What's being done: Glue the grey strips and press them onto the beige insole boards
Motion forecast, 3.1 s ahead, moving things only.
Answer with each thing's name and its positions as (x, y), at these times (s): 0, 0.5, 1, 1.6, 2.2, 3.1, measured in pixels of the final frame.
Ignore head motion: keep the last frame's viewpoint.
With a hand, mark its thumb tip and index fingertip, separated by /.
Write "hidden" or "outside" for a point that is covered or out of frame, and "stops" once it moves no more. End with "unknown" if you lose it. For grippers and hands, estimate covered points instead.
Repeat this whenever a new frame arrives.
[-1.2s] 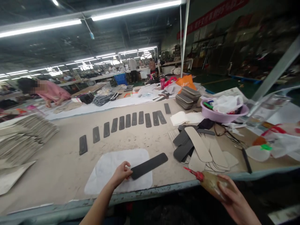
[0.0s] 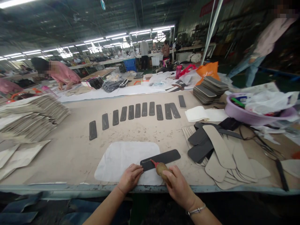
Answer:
glue bottle with red nozzle: (162, 170) (187, 163) (157, 173) (166, 177) (182, 170) (189, 163)
right hand: (170, 180)/(161, 173) (190, 170)/(188, 163) (163, 180)/(159, 173) (171, 185)/(167, 177) (186, 179)/(185, 171) (191, 167)/(192, 161)

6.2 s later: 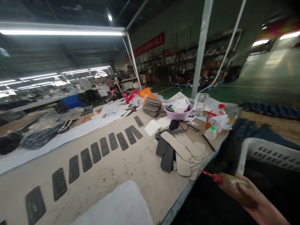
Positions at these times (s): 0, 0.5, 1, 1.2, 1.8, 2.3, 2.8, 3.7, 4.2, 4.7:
glue bottle with red nozzle: hidden (239, 190) (242, 193) (245, 193) (216, 195) outside (149, 218) (149, 220) outside (169, 188)
dark grey strip: (168, 157) (168, 157) (169, 156) (170, 156) (143, 208) (142, 202) stops

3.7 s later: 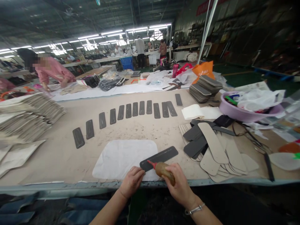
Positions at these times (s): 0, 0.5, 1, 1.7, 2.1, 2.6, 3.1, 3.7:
glue bottle with red nozzle: (163, 171) (162, 179) (189, 166) (186, 165) (174, 173) (174, 166) (168, 168) (188, 158)
right hand: (168, 176)/(166, 169) (167, 183)/(164, 177) (189, 172)/(191, 166) (187, 171)/(188, 165) (179, 180)/(176, 173) (179, 173)/(176, 166) (174, 175)/(170, 168) (191, 162)/(192, 156)

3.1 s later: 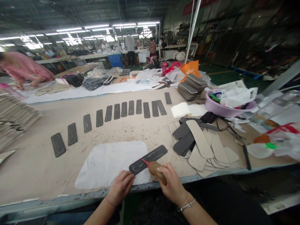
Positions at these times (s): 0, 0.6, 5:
glue bottle with red nozzle: (157, 170) (177, 158) hidden
right hand: (162, 177)/(158, 170) (179, 161)/(180, 156) unknown

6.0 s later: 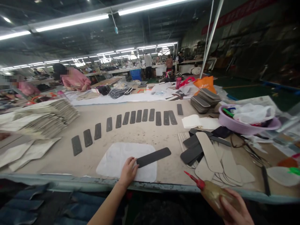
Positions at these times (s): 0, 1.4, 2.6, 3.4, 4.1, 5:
glue bottle with red nozzle: (217, 197) (171, 158) (155, 170) (157, 167) (178, 158) (167, 164)
left hand: (137, 165)/(138, 160) (139, 171)/(142, 167) stops
right hand: (216, 194)/(219, 185) (173, 161)/(173, 158) (159, 174)/(157, 168) (161, 172)/(158, 166) (179, 160)/(181, 156) (170, 168)/(169, 163)

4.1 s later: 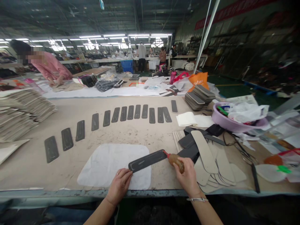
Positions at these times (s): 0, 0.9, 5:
glue bottle with red nozzle: (175, 161) (163, 170) hidden
right hand: (176, 164)/(178, 160) (167, 174)/(165, 168) unknown

